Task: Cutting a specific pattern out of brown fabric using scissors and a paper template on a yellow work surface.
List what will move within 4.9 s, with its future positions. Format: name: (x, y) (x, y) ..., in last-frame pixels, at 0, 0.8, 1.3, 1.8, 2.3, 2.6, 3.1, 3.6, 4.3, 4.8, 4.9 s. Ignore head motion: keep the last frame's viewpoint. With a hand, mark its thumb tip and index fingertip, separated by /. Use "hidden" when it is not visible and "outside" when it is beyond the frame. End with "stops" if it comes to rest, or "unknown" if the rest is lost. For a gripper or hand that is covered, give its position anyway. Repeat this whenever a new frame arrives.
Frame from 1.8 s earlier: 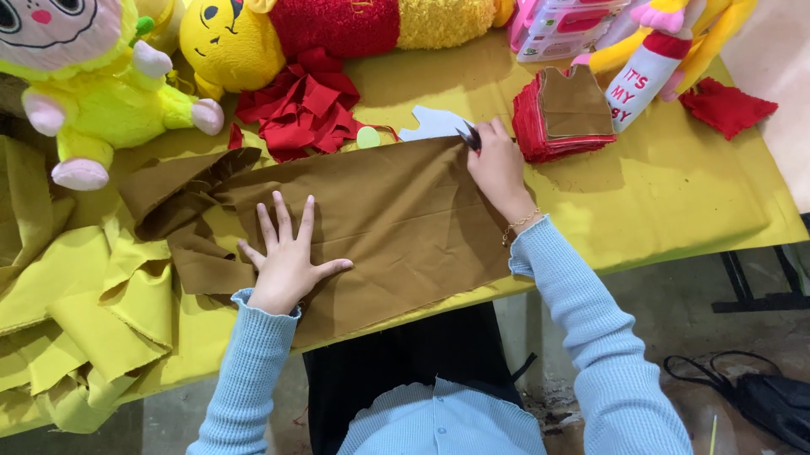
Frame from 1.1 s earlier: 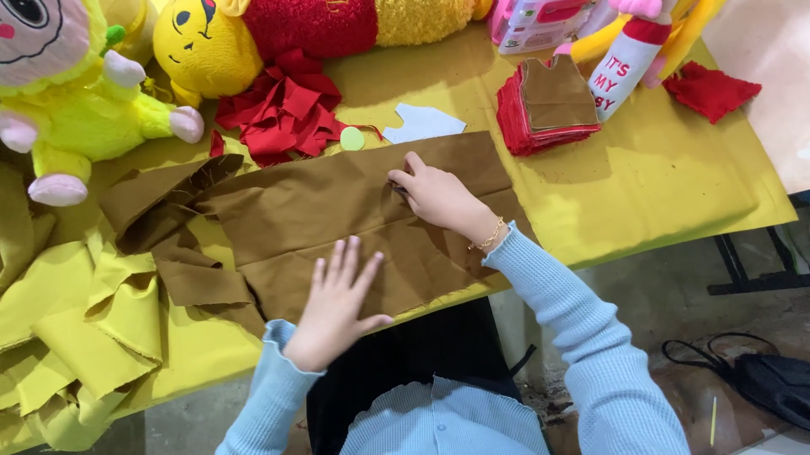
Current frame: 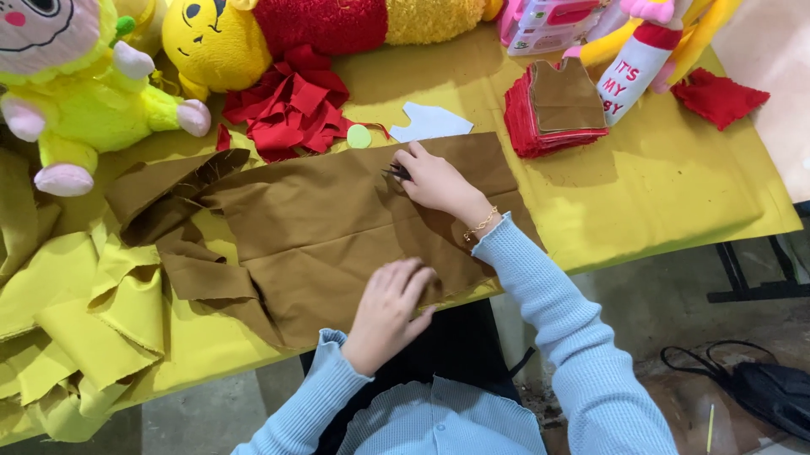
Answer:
brown fabric piece: (354, 236) (347, 241) (346, 244) (341, 241) (349, 241) (350, 242) (337, 224) (349, 193) (362, 183) (361, 165) (361, 164)
red and green thread snips: (401, 173) (459, 243) (506, 245) (463, 233) (501, 258) (485, 275) (513, 217) (662, 136) (660, 77) (607, 106) (585, 119)
left hand: (430, 304)/(428, 274) (269, 304)/(222, 290) (225, 317)/(203, 296) (436, 293)/(403, 239) (323, 360)/(309, 276) (248, 343)/(263, 336) (232, 261)/(214, 241) (54, 173)/(75, 166) (77, 155)/(61, 151) (143, 148)/(150, 130) (160, 151)/(168, 132)
right hand: (400, 180)/(401, 167) (453, 280)/(445, 238) (502, 271)/(495, 237) (456, 252)/(462, 232) (498, 293)/(496, 257) (470, 301)/(482, 273) (519, 228)/(501, 208) (643, 128)/(633, 124) (624, 60)/(628, 87) (583, 79)/(584, 99) (559, 97)/(559, 110)

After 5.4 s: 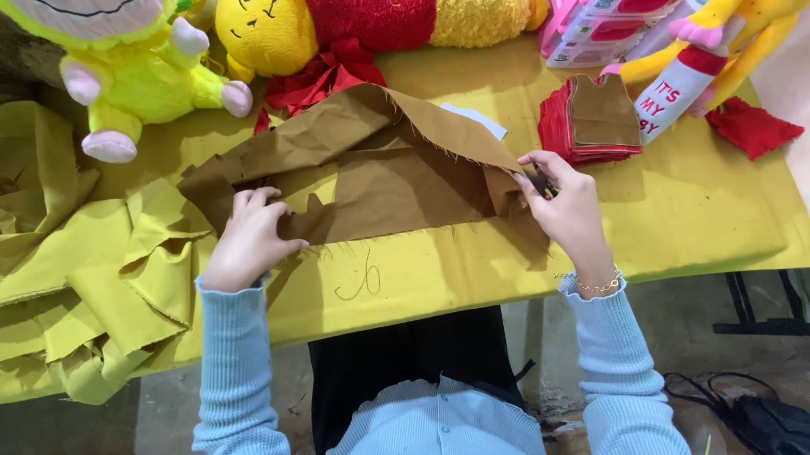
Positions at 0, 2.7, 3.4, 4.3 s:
brown fabric piece: (380, 177) (560, 196) (476, 242) (413, 219)
red and green thread snips: (542, 182) hidden (485, 189) (549, 219)
left hand: (303, 248)/(288, 219) (357, 240)/(351, 238) (416, 237)/(421, 228) (260, 230)/(265, 207)

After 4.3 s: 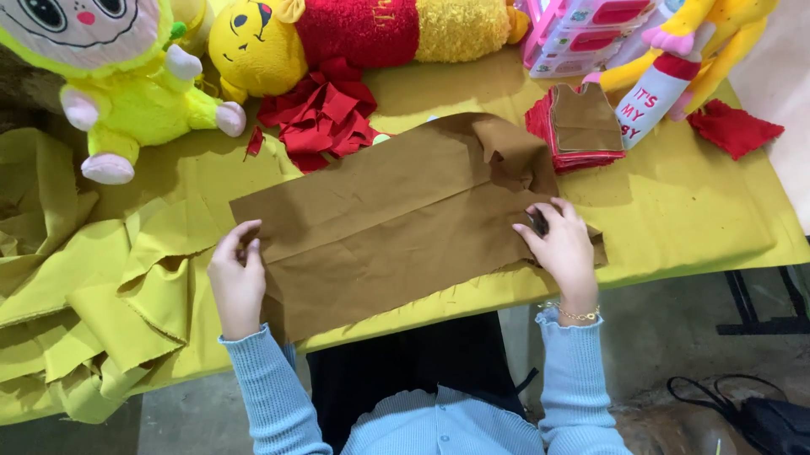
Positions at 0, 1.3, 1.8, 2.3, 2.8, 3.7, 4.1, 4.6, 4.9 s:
brown fabric piece: (405, 227) (414, 228) (406, 232) (428, 243) (413, 245) (413, 247) (412, 248) (407, 252) (420, 241)
red and green thread snips: (539, 222) (640, 233) (597, 225) (757, 204) (635, 228) (529, 259) (578, 232) (477, 196) (478, 194)
left hand: (255, 243)/(260, 221) (312, 289)/(269, 248) (271, 261)/(244, 252) (204, 217)/(175, 185) (239, 264)/(225, 250) (237, 259)/(218, 244) (261, 284)/(230, 266) (487, 272)/(462, 233) (400, 246)/(376, 209)
right hand: (516, 229)/(528, 213) (618, 220)/(627, 225) (572, 222)/(582, 228) (723, 178)/(738, 179) (616, 228)/(630, 245) (520, 276)/(523, 264) (567, 246)/(574, 237) (478, 204)/(480, 197) (477, 201)/(481, 199)

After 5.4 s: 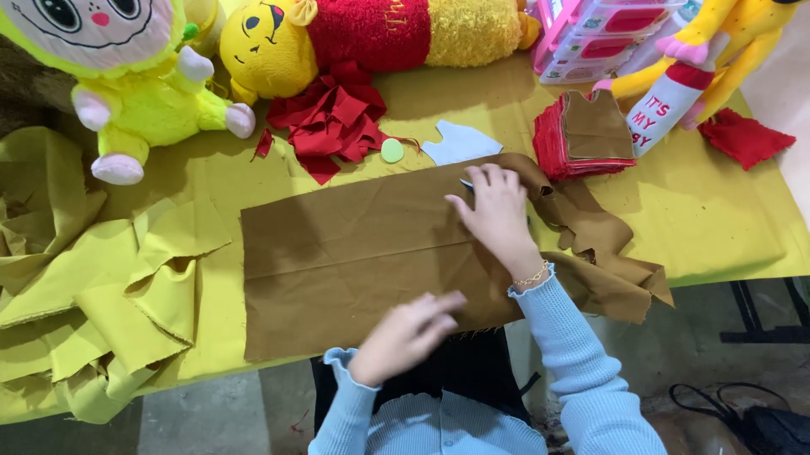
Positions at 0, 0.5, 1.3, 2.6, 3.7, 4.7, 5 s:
red and green thread snips: (478, 190) (500, 202) stops
left hand: (448, 321)/(459, 296) (456, 364)/(477, 345) (460, 354)/(477, 339) (428, 246)/(421, 223) (386, 236)/(344, 205) (476, 401)/(491, 374) (454, 384)/(464, 346)
right hand: (452, 203)/(466, 174) (384, 186)/(372, 190) (393, 179)/(378, 209) (426, 154)/(408, 153) (465, 142)/(432, 144) (435, 282)/(399, 319) (421, 161)/(411, 161)

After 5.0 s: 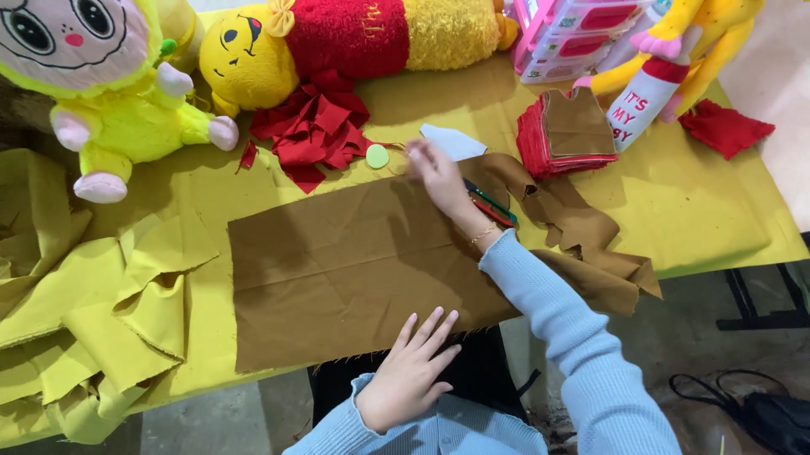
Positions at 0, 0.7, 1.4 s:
left hand: (450, 386)/(458, 347) (455, 390)/(461, 345) (390, 334)/(390, 293)
right hand: (404, 165)/(395, 165) (378, 174)/(360, 186) (495, 209)/(489, 193)

